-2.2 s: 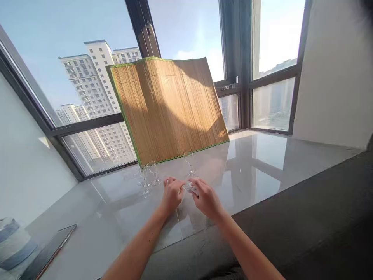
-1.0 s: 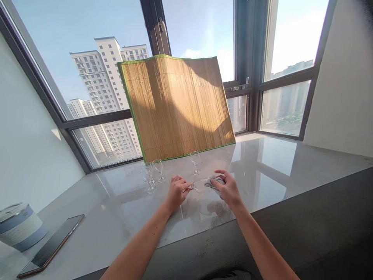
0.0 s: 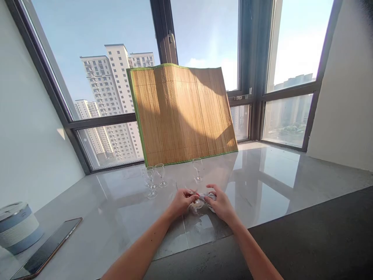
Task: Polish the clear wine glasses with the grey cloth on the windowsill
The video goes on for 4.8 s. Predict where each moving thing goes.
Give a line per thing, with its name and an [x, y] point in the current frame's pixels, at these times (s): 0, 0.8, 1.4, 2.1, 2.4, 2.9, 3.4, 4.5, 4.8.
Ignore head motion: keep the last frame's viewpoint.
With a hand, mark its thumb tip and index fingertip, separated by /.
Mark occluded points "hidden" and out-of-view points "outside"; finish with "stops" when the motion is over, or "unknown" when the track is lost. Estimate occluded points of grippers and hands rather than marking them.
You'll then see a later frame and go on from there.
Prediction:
grey cloth: [209, 198] [218, 190] [215, 192] [214, 194] [214, 194] [212, 194] [209, 189] [202, 193] [192, 181]
clear wine glass: [195, 198] [193, 190] [198, 177] stops
clear wine glass: [150, 183] [150, 183] [150, 183] [150, 183] [149, 181] [175, 177] [190, 180] [194, 187] [191, 186]
left hand: [200, 196]/[201, 200] [198, 195]/[196, 187] [198, 195]/[202, 188] [162, 177]/[150, 169] [160, 185]/[145, 183] [182, 184]/[179, 176] [188, 188]/[186, 178] [192, 193]/[192, 182] [191, 193]/[191, 188]
right hand: [205, 196]/[207, 187] [216, 187]/[220, 182] [214, 190]/[217, 183] [214, 193]/[215, 186] [214, 193]/[215, 187] [213, 192]/[214, 186] [206, 188]/[210, 181] [200, 192]/[203, 181] [190, 180]/[195, 166]

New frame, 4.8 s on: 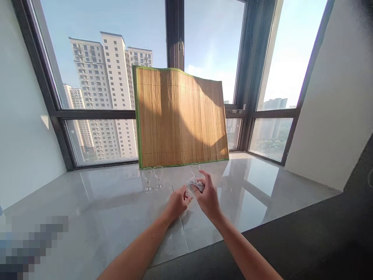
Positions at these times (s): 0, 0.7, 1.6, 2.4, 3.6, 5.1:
grey cloth: [196, 187] [208, 190] [214, 194] [219, 200] [216, 207] [220, 203]
clear wine glass: [190, 191] [195, 192] [193, 190] [186, 178] stops
clear wine glass: [158, 177] [158, 177] [158, 177] [158, 177] [158, 176] [201, 201]
left hand: [190, 198]/[191, 193] [195, 198]/[194, 190] [192, 195]/[192, 193] [186, 193]/[186, 190] [165, 183]/[159, 178] [192, 198]/[197, 198]
right hand: [195, 185]/[199, 172] [206, 187]/[212, 182] [214, 187]/[216, 181] [220, 202]/[218, 195] [218, 209]/[215, 197] [220, 204]/[221, 191]

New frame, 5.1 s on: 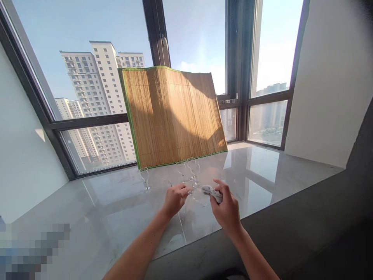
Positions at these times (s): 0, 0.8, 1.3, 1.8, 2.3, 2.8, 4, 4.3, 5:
grey cloth: [213, 193] [213, 185] [197, 193] [207, 189] [208, 189] [209, 191] [209, 192] [208, 193] [189, 199]
clear wine glass: [196, 194] [188, 183] [176, 179] [184, 187] [184, 183] [186, 180] stops
clear wine glass: [145, 178] [145, 178] [145, 178] [145, 178] [145, 178] [145, 178] [145, 178] [140, 174] [184, 198]
left hand: [188, 192]/[192, 191] [190, 191]/[189, 192] [187, 185]/[187, 186] [192, 189]/[188, 189] [188, 190]/[185, 190] [190, 196]/[192, 189] [141, 181]/[130, 182] [146, 183]/[140, 179] [186, 199]/[188, 203]
right hand: [214, 194]/[213, 181] [209, 182]/[215, 177] [193, 194]/[198, 183] [202, 186]/[209, 178] [204, 186]/[212, 178] [205, 190]/[212, 181] [205, 190]/[212, 182] [204, 190]/[211, 182] [195, 203]/[186, 194]

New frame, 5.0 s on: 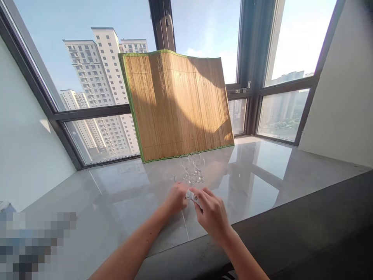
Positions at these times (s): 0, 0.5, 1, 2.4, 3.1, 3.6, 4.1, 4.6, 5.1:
grey cloth: [193, 196] [212, 191] stops
clear wine glass: [188, 194] [198, 189] [198, 193] [174, 172] [172, 170] [153, 169] [153, 168] [149, 168] [147, 169]
left hand: [189, 194]/[192, 198] [193, 191]/[194, 194] [187, 192]/[193, 193] [177, 179]/[175, 174] [175, 178]/[175, 177] [150, 178]/[152, 179] stops
right hand: [198, 200]/[189, 190] [212, 192]/[213, 178] [211, 193]/[212, 177] [212, 193]/[214, 182] stops

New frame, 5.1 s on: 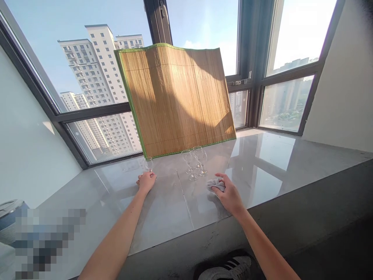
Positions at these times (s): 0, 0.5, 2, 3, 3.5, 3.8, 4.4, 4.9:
clear wine glass: [186, 161] [186, 161] [186, 161] [187, 158] [163, 163] [162, 166] stops
clear wine glass: [191, 166] [191, 166] [153, 177] stops
left hand: [155, 175]/[155, 177] [153, 172]/[146, 170] [158, 180]/[155, 180] [192, 163]/[188, 160] [171, 167]/[166, 164] unknown

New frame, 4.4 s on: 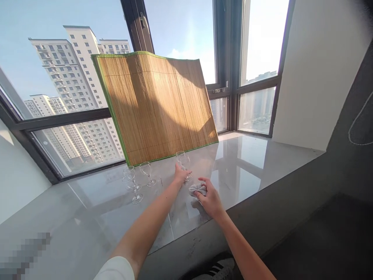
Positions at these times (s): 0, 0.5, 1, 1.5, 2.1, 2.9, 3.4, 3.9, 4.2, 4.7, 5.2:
grey cloth: [198, 189] [198, 189] [198, 190] [198, 190] [198, 190] [193, 195] [191, 199] [184, 192] [181, 184] [191, 173] [187, 186]
clear wine glass: [186, 166] [184, 166] [168, 178] [154, 182] [146, 187] [134, 203] [149, 199] [169, 173] [178, 183] [178, 178] [177, 184]
clear wine glass: [181, 160] [178, 162] [162, 172] [148, 176] [145, 177] [145, 182] stops
left hand: [193, 170]/[182, 162] [189, 172]/[184, 167] [174, 185]/[170, 179] [164, 190]/[158, 183] [157, 194]/[152, 186] [142, 209]/[137, 203] [157, 203]/[158, 205] [169, 182]/[172, 185] [172, 186]/[175, 186] stops
right hand: [197, 192]/[198, 180] [197, 192]/[197, 181] [197, 192]/[197, 181] [196, 192]/[197, 181] [196, 192]/[197, 182] [196, 194]/[194, 179] [194, 200]/[189, 180] [191, 196]/[183, 177] [187, 187]/[179, 170] [191, 174]/[196, 159] [185, 184]/[184, 171]

